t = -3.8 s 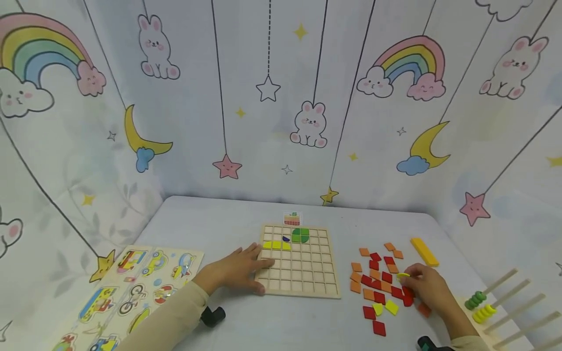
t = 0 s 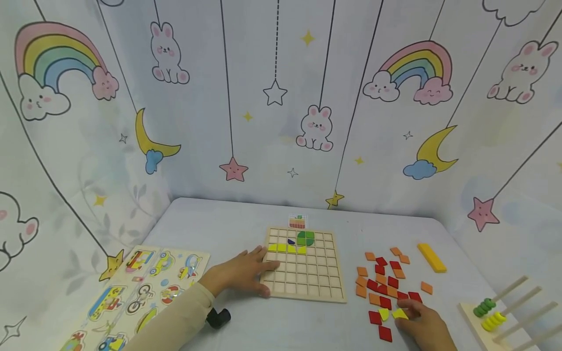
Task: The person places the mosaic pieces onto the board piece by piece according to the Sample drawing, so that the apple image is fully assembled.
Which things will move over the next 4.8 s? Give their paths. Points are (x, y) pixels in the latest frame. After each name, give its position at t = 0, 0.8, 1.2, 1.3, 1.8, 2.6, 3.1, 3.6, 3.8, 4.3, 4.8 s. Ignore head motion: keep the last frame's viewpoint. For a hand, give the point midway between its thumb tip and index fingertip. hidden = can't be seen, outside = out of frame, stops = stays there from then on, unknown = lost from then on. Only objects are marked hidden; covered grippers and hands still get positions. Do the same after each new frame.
yellow square tile: (400, 313) (363, 252) (318, 244) (314, 247) stops
yellow square tile: (385, 314) (385, 314) (385, 314) (385, 314) (385, 314) (385, 314) (385, 314) (385, 314) (384, 317) (388, 322) (390, 329)
right hand: (399, 317) (363, 252) (320, 246) (316, 248) (314, 251) (316, 250) (386, 273) (386, 312) (385, 315) (388, 323) (386, 329)

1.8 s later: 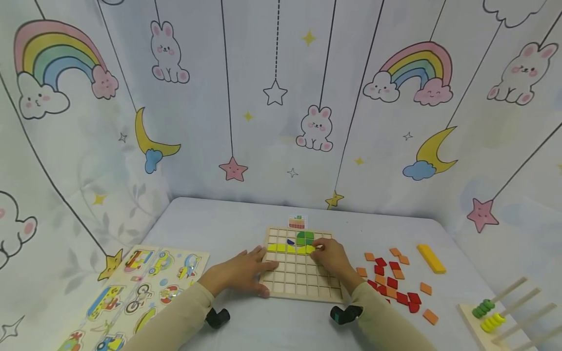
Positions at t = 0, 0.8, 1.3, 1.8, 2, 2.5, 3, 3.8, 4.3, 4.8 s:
yellow square tile: (384, 315) (384, 315) (384, 315) (384, 315) (384, 317) (387, 322) (389, 330) (385, 272) (351, 241) (324, 247)
right hand: (313, 251) (315, 250) (385, 273) (385, 312) (385, 315) (387, 323) (385, 330) (390, 267) (356, 242) (329, 248)

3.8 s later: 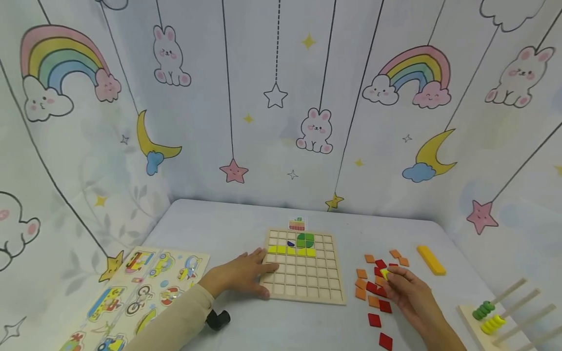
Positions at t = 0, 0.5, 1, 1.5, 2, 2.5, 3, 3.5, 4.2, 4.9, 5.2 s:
yellow square tile: (385, 273) (351, 242) (324, 248) (319, 253) stops
orange square tile: (404, 261) (404, 261) (404, 261) (404, 261) (404, 261) (404, 261) (404, 262) (355, 250) (321, 261) stops
right hand: (390, 269) (356, 244) (329, 249) (323, 254) (382, 233) (410, 257) (407, 259) (356, 248) (327, 256) (405, 247) (399, 251)

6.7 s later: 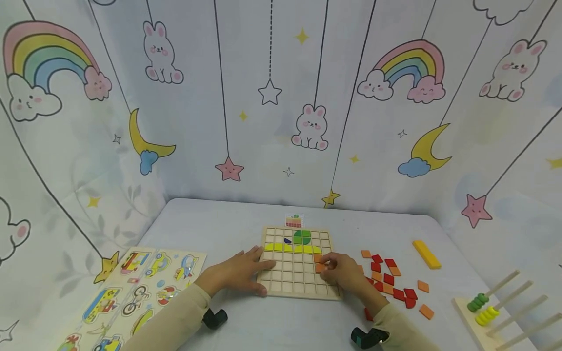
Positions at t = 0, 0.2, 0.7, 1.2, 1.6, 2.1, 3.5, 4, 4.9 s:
orange square tile: (365, 253) (365, 253) (365, 253) (365, 255) (356, 247) (312, 253) (308, 258) stops
orange square tile: (423, 287) (423, 287) (423, 287) (423, 287) (423, 287) (423, 287) (423, 287) (424, 284) (327, 255)
right hand: (321, 270) (320, 270) (366, 243) (366, 254) (355, 244) (311, 254) (430, 277) (428, 285) (330, 255)

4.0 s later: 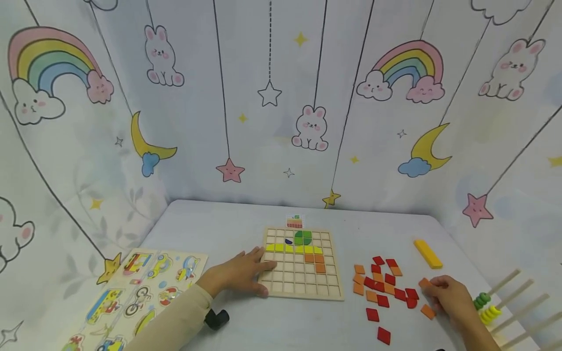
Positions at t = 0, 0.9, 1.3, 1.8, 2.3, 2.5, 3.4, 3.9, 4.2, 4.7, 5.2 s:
orange square tile: (425, 284) (327, 255) (311, 265) stops
orange square tile: (359, 269) (359, 269) (359, 269) (359, 269) (359, 269) (359, 269) (300, 257) stops
orange square tile: (396, 271) (396, 271) (396, 271) (396, 271) (396, 271) (396, 271) (396, 271) (396, 271) (396, 271) (395, 271) (399, 259)
right hand: (430, 285) (331, 256) (310, 267) (314, 264) (362, 268) (362, 272) (299, 255) (303, 254) (361, 248) (398, 273) (398, 256)

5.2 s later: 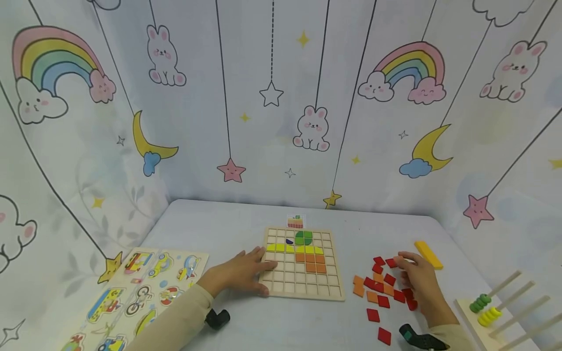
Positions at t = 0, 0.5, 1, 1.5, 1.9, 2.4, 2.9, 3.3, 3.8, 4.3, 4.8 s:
orange square tile: (400, 259) (323, 259) (300, 266) stops
orange square tile: (358, 281) (358, 281) (358, 281) (358, 281) (357, 281) (345, 260) (292, 254) stops
right hand: (398, 257) (324, 256) (302, 266) (361, 271) (361, 281) (345, 256) (294, 254) (291, 256) (290, 259) (347, 252) (383, 276)

